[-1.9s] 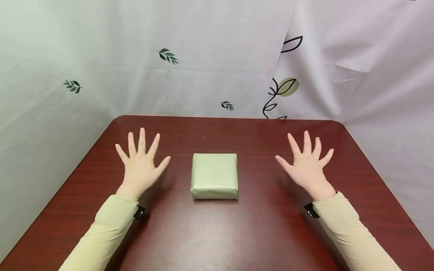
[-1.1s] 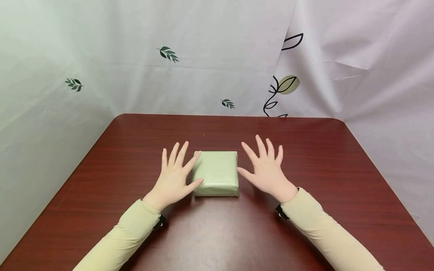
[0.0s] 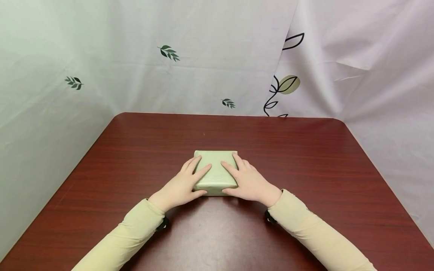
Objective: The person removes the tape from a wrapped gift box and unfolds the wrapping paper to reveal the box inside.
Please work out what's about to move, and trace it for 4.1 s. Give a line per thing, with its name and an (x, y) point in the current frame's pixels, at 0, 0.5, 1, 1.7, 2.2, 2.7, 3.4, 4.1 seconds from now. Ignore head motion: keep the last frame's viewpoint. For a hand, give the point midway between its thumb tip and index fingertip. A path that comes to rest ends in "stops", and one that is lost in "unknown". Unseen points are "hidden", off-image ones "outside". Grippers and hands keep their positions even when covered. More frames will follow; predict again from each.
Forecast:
green wrapped gift box: (216, 172) (216, 172) (217, 172) (219, 167) (215, 166) (214, 166) (212, 163) (211, 161)
left hand: (205, 180) (205, 181) (201, 182) (197, 175) (188, 163) (188, 152) stops
right hand: (219, 177) (220, 178) (222, 176) (228, 161) (234, 161) (232, 154) (229, 151) (229, 150)

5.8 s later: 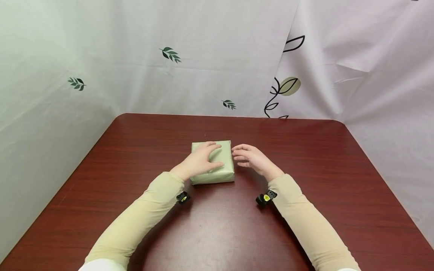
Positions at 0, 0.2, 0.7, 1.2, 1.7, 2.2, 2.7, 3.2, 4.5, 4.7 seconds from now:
left hand: (219, 155) (221, 157) (224, 160) (223, 160) (224, 161) (224, 166) (222, 168) (226, 169) stops
right hand: (231, 152) (229, 154) (227, 159) (227, 161) (226, 160) (228, 158) (229, 159) (234, 158) (248, 166) (248, 167)

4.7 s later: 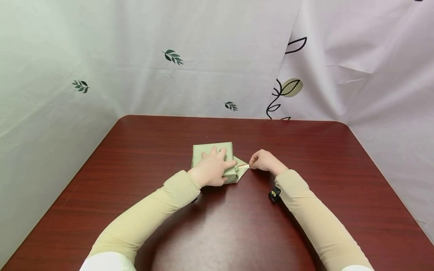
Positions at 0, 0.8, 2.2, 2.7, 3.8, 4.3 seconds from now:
green wrapped gift box: (214, 163) (215, 163) (220, 167) (224, 170) (228, 172) (227, 173)
left hand: (230, 172) (230, 172) (201, 171) (220, 180) (227, 168) (227, 167)
right hand: (250, 169) (240, 158) (226, 156) (223, 153) (228, 150) (234, 157)

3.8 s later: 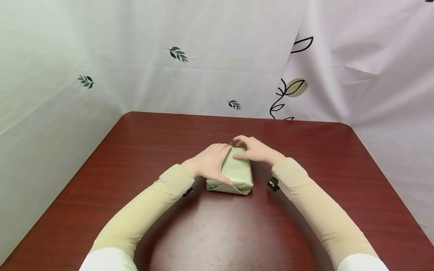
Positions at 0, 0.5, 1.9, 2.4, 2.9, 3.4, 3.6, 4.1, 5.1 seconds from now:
right hand: (230, 148) (236, 156) (227, 171) (228, 169) (229, 169) (234, 167) (237, 166) (241, 165) (253, 164)

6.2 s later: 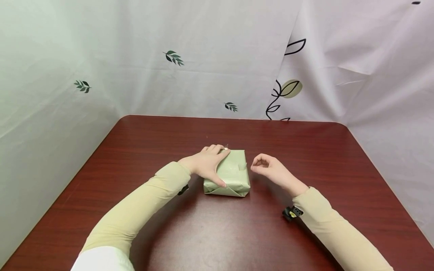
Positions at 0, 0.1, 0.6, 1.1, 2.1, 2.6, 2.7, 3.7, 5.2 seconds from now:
left hand: (226, 168) (226, 168) (225, 168) (218, 160) (230, 169) (231, 172) (231, 172) (231, 172) (241, 163)
right hand: (250, 169) (247, 174) (243, 183) (255, 164) (244, 160) (242, 163) (242, 163) (245, 163) (249, 161)

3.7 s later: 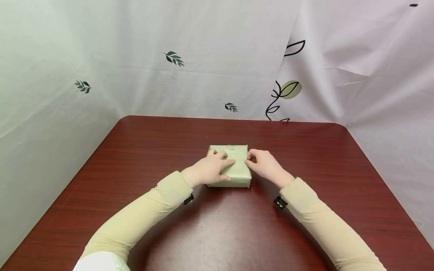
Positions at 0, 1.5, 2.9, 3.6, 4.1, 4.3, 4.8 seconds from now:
left hand: (231, 172) (241, 163) (243, 164) (242, 164) (232, 167) (225, 167) (218, 161)
right hand: (245, 163) (249, 162) (275, 166) (245, 159) stops

